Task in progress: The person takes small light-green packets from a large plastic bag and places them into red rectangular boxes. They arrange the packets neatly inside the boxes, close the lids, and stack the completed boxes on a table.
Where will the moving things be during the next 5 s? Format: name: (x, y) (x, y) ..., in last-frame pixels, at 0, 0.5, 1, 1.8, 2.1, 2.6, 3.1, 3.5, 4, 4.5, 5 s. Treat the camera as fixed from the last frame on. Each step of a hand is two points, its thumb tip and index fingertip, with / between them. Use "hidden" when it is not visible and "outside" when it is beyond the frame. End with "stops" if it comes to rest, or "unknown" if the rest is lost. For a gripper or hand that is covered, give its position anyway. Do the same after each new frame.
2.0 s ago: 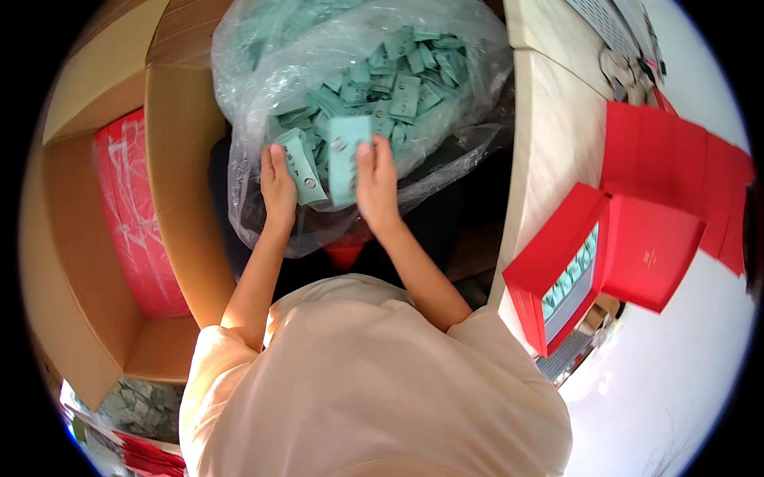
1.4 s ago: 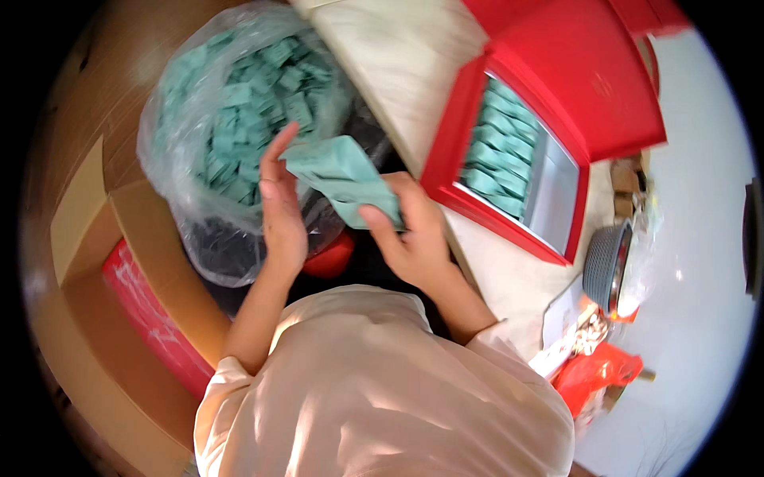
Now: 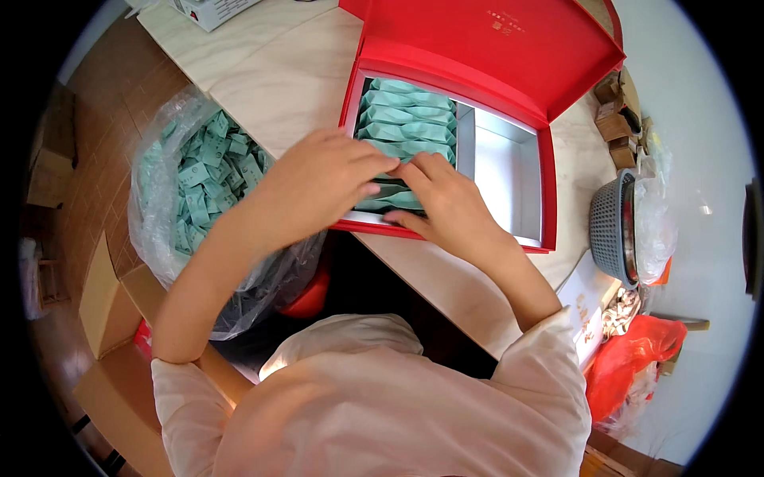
small stack of light-green packets: (389, 199) (408, 207) (394, 206) stops
left hand: (370, 188)/(392, 162) (375, 232)/(391, 209) (327, 134)/(334, 117) (338, 193)/(344, 187) (361, 88)/(361, 79) (367, 83)/(371, 79) (365, 78)/(366, 76) (277, 119)/(284, 111) (157, 253)/(154, 253) (197, 264)/(200, 258) (188, 266)/(199, 252)
right hand: (401, 210)/(401, 183) (437, 228)/(438, 211) (397, 162)/(401, 110) (377, 195)/(379, 133) (396, 125)/(402, 83) (395, 129)/(403, 84) (394, 132)/(401, 87) (428, 101)/(425, 64) (215, 250)/(217, 242) (190, 237)/(195, 224) (215, 273)/(214, 251)

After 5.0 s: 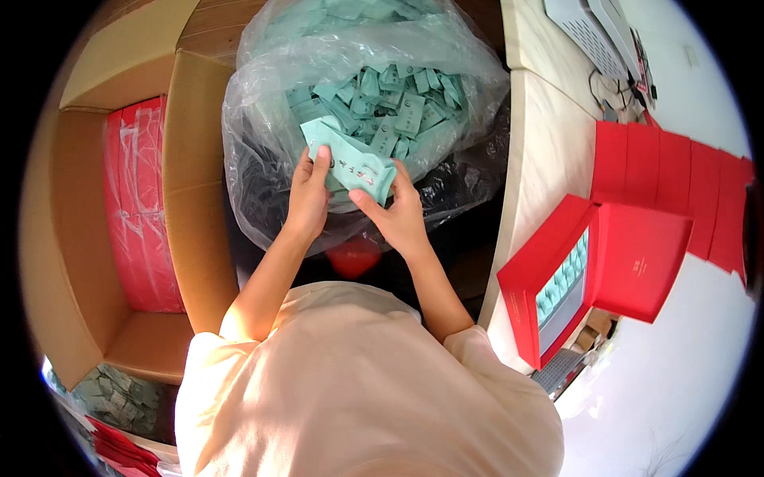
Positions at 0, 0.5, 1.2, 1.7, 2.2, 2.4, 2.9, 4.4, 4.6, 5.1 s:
light-green packet: (349, 157) (348, 203) (372, 211) (374, 220) (362, 228) (364, 231) (371, 230) (550, 317) stops
light-green packet: (372, 181) (335, 207) (357, 236) (348, 232) (340, 239) (340, 240) (344, 232) (443, 271) (494, 328) (583, 293)
left hand: (320, 146)/(334, 138) (312, 147)/(334, 164) (360, 176)/(382, 177) (372, 192)/(368, 170) (373, 199)/(378, 194) (376, 198)/(382, 194) (376, 195)/(365, 165) (461, 236)/(453, 241) (503, 328)/(504, 296) (451, 277)/(466, 258)
right hand: (355, 192)/(370, 169) (364, 253)/(372, 254) (402, 225)/(401, 208) (398, 222)/(396, 219) (374, 264)/(374, 265) (370, 269)/(381, 255) (387, 250)/(401, 233) (563, 320)/(569, 315) (490, 334)/(508, 323) (577, 306)/(590, 301)

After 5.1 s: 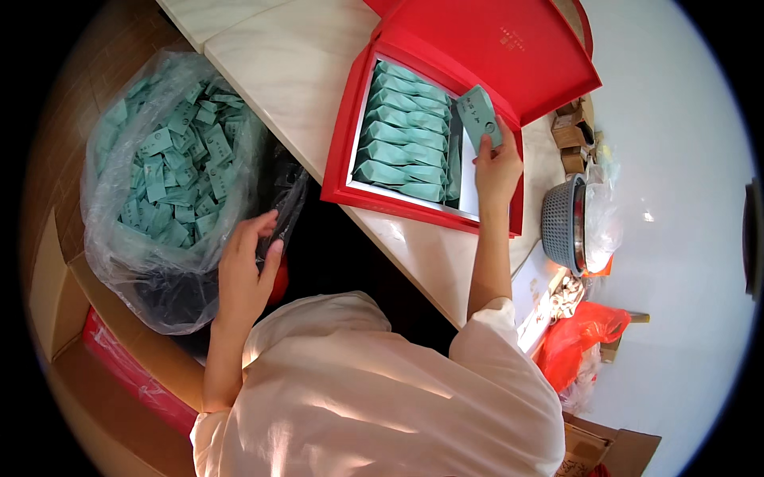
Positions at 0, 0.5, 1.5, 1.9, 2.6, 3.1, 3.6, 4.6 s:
light-green packet: (480, 119) (456, 122) hidden hidden hidden hidden hidden hidden
bunch of light-green packets: hidden hidden hidden hidden hidden (193, 152) (199, 214) (210, 269)
left hand: (277, 242)/(272, 216) (259, 262)/(256, 239) (195, 232)/(184, 218) (186, 247)/(184, 238) (192, 242)/(188, 231) (180, 237)/(185, 229) (179, 238)/(174, 229) (181, 252)/(194, 241)
right hand: (488, 138)/(498, 120) (457, 130)/(454, 125) (197, 185)/(193, 168) (156, 143)/(156, 115) (110, 134)/(124, 103) (187, 161)/(199, 137) (215, 207)/(210, 191) (200, 257)/(204, 252)

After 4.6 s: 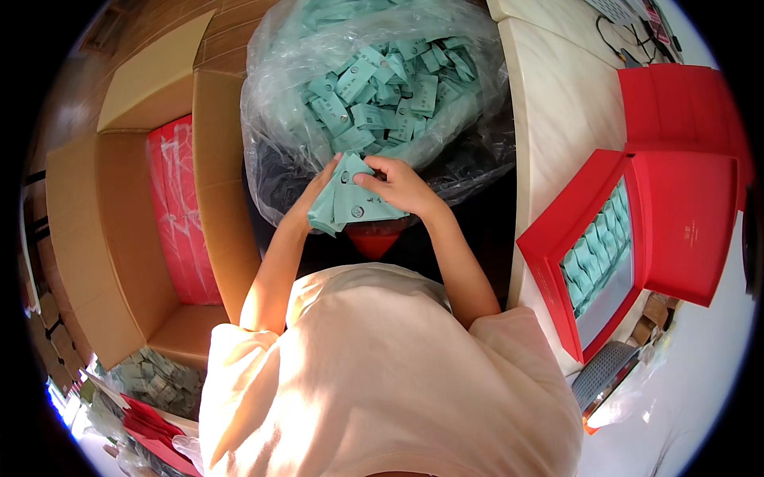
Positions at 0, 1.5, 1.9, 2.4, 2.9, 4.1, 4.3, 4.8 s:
bunch of light-green packets: (351, 194) (334, 168) (339, 178) (386, 187) (490, 239) (621, 279) stops
left hand: (336, 158)/(350, 156) (298, 167)/(325, 162) (351, 178)/(327, 146) (405, 214)/(365, 140) (471, 199)/(503, 174) (420, 192)/(428, 190) (377, 173)/(388, 168) (320, 158)/(328, 154)
right hand: (356, 180)/(359, 177) (373, 142)/(361, 141) (380, 150)/(372, 150) (407, 174)/(379, 175) (486, 263)/(541, 257) (577, 327)/(586, 325) (412, 184)/(414, 171) (372, 118)/(380, 111)

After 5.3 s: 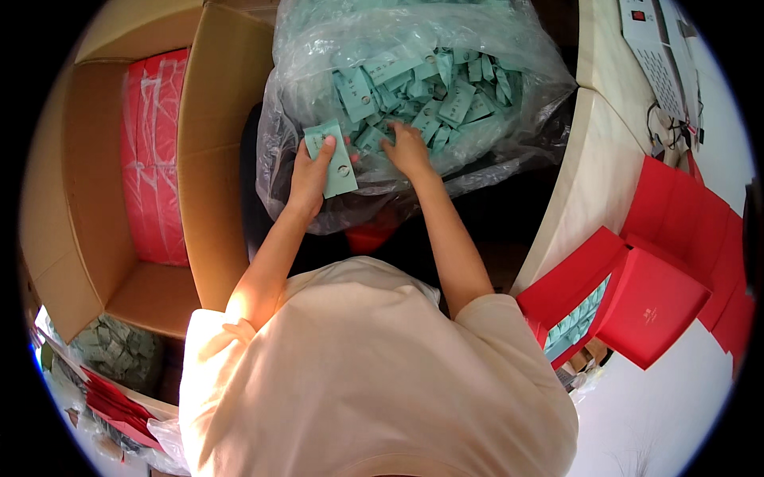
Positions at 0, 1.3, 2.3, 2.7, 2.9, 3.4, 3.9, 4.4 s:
bunch of light-green packets: (331, 159) (328, 169) (330, 154) (363, 170) (397, 192) (555, 369) (562, 317) (561, 316)
left hand: (333, 136)/(335, 134) (326, 144)/(342, 144) (342, 139)/(339, 130) (368, 167)/(355, 137) (430, 241)/(408, 150) (505, 413)/(562, 383) (502, 341)/(516, 327) (488, 317)/(498, 306)
right hand: (381, 138)/(391, 129) (370, 111)/(384, 98) (398, 154)/(404, 135) (390, 183)/(390, 180) (419, 225)/(406, 196) (541, 396)/(565, 381) (554, 331)/(580, 332) (549, 325)/(586, 328)

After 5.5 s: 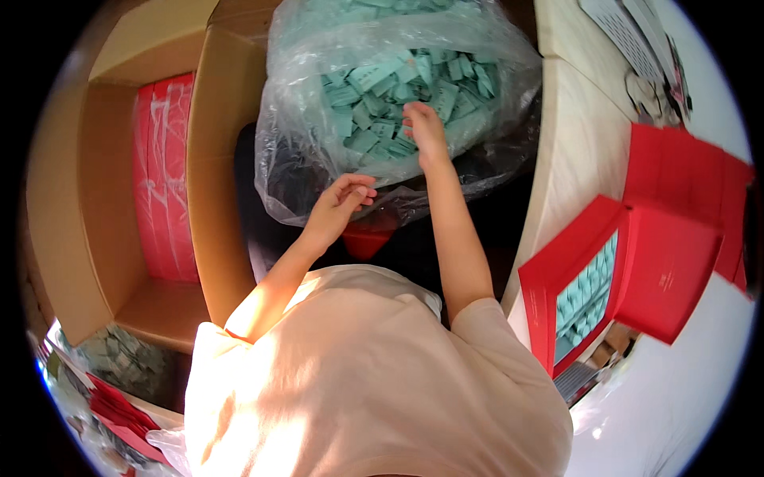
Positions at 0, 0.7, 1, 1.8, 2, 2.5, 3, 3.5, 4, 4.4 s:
bunch of light-green packets: hidden hidden (392, 139) (383, 172) (373, 178) (355, 190) (358, 172) (345, 174) (350, 177) (400, 197)
left hand: (363, 190)/(372, 183) (328, 158)/(338, 154) (326, 144)/(334, 141) (351, 141)/(366, 139) (361, 161)/(367, 153) (345, 161)/(362, 165) (377, 181)/(342, 136) (344, 150)/(340, 143) (350, 147)/(365, 153) (428, 214)/(400, 132)
right hand: (405, 104)/(412, 103) (357, 73)/(376, 64) (391, 131)/(383, 120) (414, 154)/(395, 144) (386, 157)/(392, 147) (376, 160)/(370, 163) (378, 141)/(366, 148) (408, 132)/(418, 107) (385, 199)/(364, 173) (438, 190)/(426, 163)

